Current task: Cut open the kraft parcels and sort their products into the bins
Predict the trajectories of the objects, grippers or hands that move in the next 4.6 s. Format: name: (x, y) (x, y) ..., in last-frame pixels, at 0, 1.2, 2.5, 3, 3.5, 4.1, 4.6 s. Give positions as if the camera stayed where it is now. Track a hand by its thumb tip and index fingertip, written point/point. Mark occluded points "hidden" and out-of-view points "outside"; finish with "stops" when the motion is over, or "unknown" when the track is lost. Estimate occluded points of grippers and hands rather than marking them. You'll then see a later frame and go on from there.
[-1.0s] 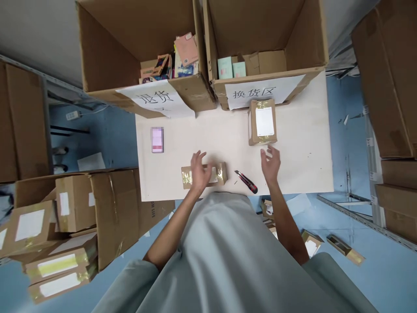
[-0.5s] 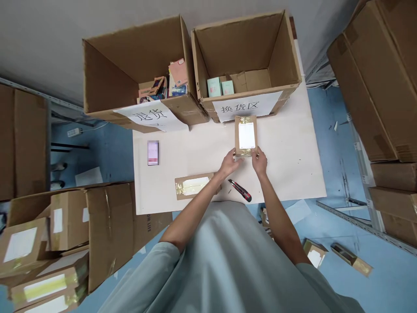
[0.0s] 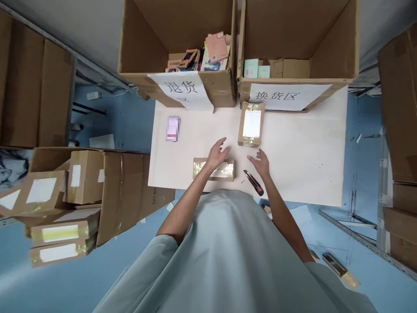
long kraft parcel: (214, 170) (209, 169) (198, 171) (200, 171) (208, 172) (213, 173) (213, 173)
red and black utility knife: (254, 183) (234, 174) (196, 174) (194, 174) (223, 175) (244, 180) (241, 178)
left hand: (229, 146)/(227, 138) (196, 172)/(200, 165) (189, 174)/(193, 166) (189, 173)/(193, 164) (193, 174)/(196, 165) (197, 174)/(198, 166) (197, 174)/(196, 167)
right hand: (247, 156)/(257, 149) (229, 173)/(237, 168) (201, 175)/(197, 168) (198, 174)/(197, 169) (231, 177)/(223, 171) (254, 184)/(241, 176) (239, 179)/(237, 178)

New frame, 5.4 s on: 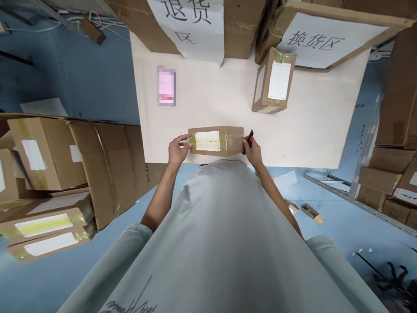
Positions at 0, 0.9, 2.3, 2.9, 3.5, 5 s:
red and black utility knife: (249, 141) (242, 144) (206, 149) (203, 153) (205, 162) (239, 144)
left hand: (191, 144)/(190, 136) (200, 131)/(204, 124) (202, 129)/(203, 127) (201, 130)/(204, 128) (201, 129)/(204, 128) (232, 143)/(235, 140)
right hand: (245, 139)/(242, 140) (234, 144)/(239, 141) (203, 150)/(208, 138) (203, 158)/(208, 148) (207, 169)/(206, 156) (238, 148)/(242, 136)

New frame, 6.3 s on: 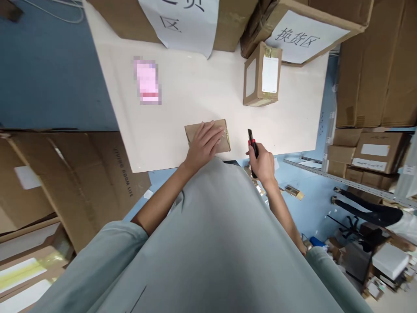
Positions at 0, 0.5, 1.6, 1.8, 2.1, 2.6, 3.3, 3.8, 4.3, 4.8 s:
long kraft parcel: (208, 136) (195, 142) (231, 134) (230, 134) (230, 134) (236, 138) (231, 137) (231, 137) (232, 137) (224, 138)
red and black utility knife: (253, 144) (229, 143) (225, 137) (222, 136) (223, 136) (251, 137) (249, 136) (256, 136) stops
left hand: (219, 141)/(225, 131) (181, 150)/(180, 137) (212, 142)/(212, 132) (212, 141)/(212, 132) (212, 140)/(212, 132) (217, 143)/(217, 134) (226, 138)/(213, 127) unknown
right hand: (250, 147)/(249, 145) (223, 131)/(227, 139) (227, 139)/(223, 135) (229, 137)/(219, 134) (233, 137)/(223, 133) (262, 139)/(250, 136) (255, 137)/(246, 135) (265, 139)/(255, 137) (258, 137)/(250, 136) (254, 135)/(247, 133)

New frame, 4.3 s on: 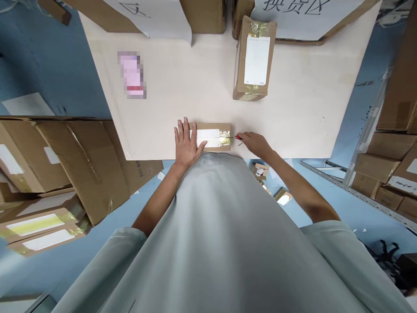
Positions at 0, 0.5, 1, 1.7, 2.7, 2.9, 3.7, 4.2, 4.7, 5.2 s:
long kraft parcel: (208, 137) (200, 138) (186, 140) (194, 139) stops
red and black utility knife: (239, 137) (238, 136) (221, 141) (216, 143) (181, 150) (181, 155) (222, 156) (220, 145) (219, 147) (221, 160)
left hand: (209, 142)/(196, 122) (191, 143)/(181, 121) (174, 147)/(176, 127) (174, 128)/(179, 121) (180, 128)/(182, 127) (180, 129)/(182, 127) (191, 135)/(198, 130) (212, 145)/(217, 138) (211, 144)/(216, 139) (208, 145)/(215, 140)
right hand: (243, 139)/(237, 137) (235, 137)/(232, 133) (218, 138)/(217, 137) (210, 145)/(217, 135) (178, 154)/(186, 148) (179, 160)/(188, 153) (217, 160)/(223, 152) (219, 148)/(221, 141) (218, 155)/(225, 144) (220, 166)/(226, 159)

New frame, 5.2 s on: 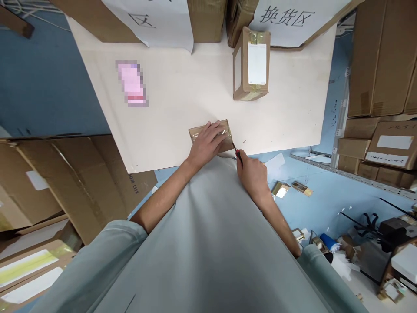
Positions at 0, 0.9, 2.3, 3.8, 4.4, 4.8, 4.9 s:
long kraft parcel: (212, 137) (196, 142) (217, 137) (217, 135) (218, 134) (217, 130) (218, 135)
red and black utility knife: (238, 154) (229, 143) (223, 136) (262, 130) stops
left hand: (226, 140)/(229, 136) (184, 152)/(180, 140) (197, 147)/(195, 138) (198, 141)/(191, 137) (199, 131)/(195, 126) (193, 119)/(188, 118) (196, 124)/(193, 123)
right hand: (239, 159)/(240, 153) (225, 132)/(228, 139) (230, 138)/(228, 137) (236, 132)/(236, 128) (233, 130)/(235, 117) (232, 137)/(236, 130) (232, 141)/(235, 131)

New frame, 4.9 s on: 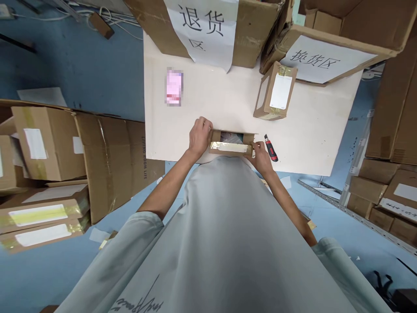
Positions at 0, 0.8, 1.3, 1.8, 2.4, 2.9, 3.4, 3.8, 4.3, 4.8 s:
long kraft parcel: (232, 143) (232, 143) (232, 144) (231, 141) (229, 139) (229, 139) (236, 140) (228, 134) (223, 132) (228, 136)
white paper slip: (233, 138) (233, 138) (233, 138) (233, 138) (233, 138) (233, 138) (233, 138) (233, 138) (228, 132) (253, 122)
left hand: (215, 130)/(213, 128) (211, 148)/(216, 148) (216, 154)/(217, 150) (221, 149)/(225, 146) (210, 148)/(210, 136) (210, 148)/(212, 146) (211, 148)/(213, 147) (206, 145)/(207, 143) (221, 137)/(220, 137) (227, 132)/(216, 138)
right hand: (244, 152)/(248, 144) (247, 153)/(246, 149) (243, 157)/(249, 135) (243, 155)/(245, 128) (242, 156)/(240, 136) (239, 156)/(242, 141) (249, 161)/(253, 152) (245, 156)/(245, 147) (244, 151)/(244, 145) (232, 144)/(239, 126)

